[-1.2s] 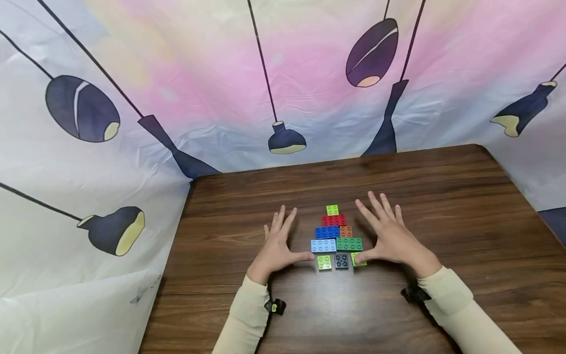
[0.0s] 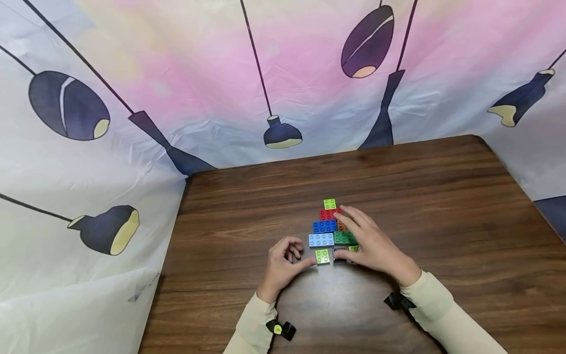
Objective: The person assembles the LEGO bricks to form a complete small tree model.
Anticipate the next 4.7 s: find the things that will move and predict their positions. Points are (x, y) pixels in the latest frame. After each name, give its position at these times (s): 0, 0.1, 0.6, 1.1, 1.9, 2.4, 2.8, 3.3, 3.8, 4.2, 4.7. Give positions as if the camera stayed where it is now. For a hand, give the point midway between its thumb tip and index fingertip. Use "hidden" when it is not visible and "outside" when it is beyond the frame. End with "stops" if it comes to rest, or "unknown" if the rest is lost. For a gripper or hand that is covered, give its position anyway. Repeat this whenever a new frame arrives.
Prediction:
small black brick: (339, 252) (339, 252) (339, 252) (339, 254) (340, 260) (336, 251) (330, 247) stops
left hand: (302, 255) (304, 260) (311, 264) (318, 266) (319, 270) (316, 261) stops
right hand: (327, 236) (326, 241) (329, 258) (330, 262) (333, 266) (327, 253) (323, 248) (321, 250) stops

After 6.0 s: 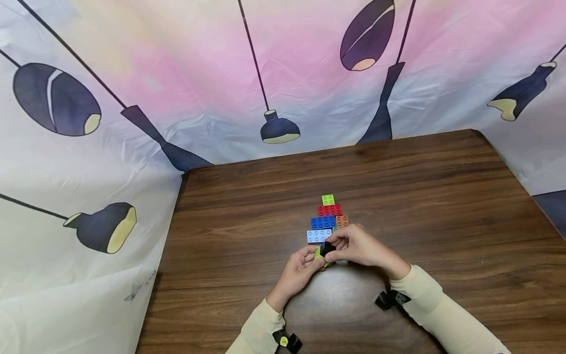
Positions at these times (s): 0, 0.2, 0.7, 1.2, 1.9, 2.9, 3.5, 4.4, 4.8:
small lime green brick: hidden hidden hidden hidden hidden (354, 256) (349, 262) (334, 244) (332, 243)
right hand: (319, 254) (318, 254) (319, 256) (319, 256) (318, 256) (347, 265) (345, 267) (332, 250) (329, 250)

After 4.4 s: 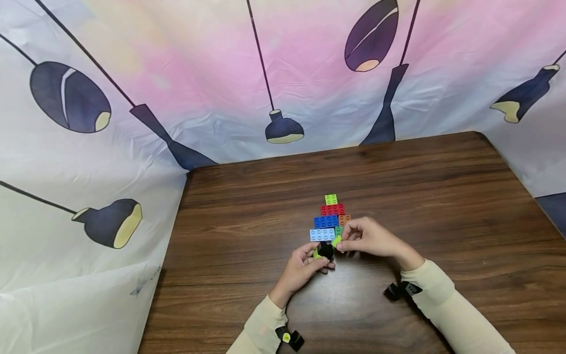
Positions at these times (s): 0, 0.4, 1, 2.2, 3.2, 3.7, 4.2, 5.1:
small lime green brick: (337, 242) (334, 242) (330, 244) (330, 249) stops
right hand: (334, 248) (332, 249) (328, 249) (324, 252) (323, 252) (322, 253) (322, 253) (321, 232)

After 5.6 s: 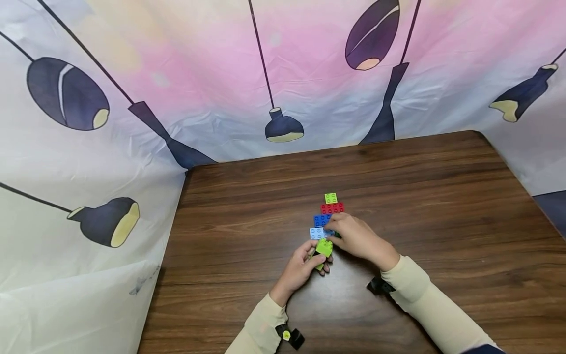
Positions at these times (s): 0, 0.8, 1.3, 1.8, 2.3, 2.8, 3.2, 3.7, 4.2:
right hand: (319, 237) (320, 243) (316, 225) (318, 221) (317, 225) (316, 229) (316, 232) stops

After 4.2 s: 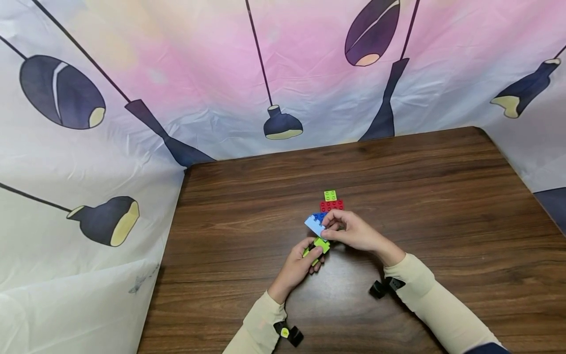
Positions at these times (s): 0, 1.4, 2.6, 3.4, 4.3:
right hand: (317, 232) (316, 236) (337, 242) (332, 247) (325, 240)

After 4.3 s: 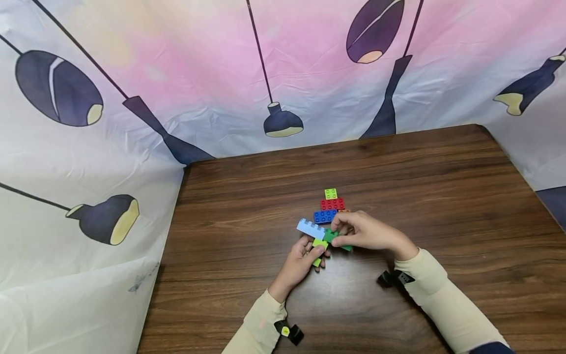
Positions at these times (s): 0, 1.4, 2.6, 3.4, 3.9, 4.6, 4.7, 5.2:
long dark green brick: (337, 240) (336, 242) (335, 243) (336, 244) (335, 245) (333, 249) stops
long dark blue brick: (325, 216) (325, 216) (325, 216) (325, 216) (325, 216) (323, 226) (323, 228) (327, 222)
right hand: (326, 239) (323, 243) (322, 245) (323, 245) (320, 228) (320, 235) (321, 236) (316, 225)

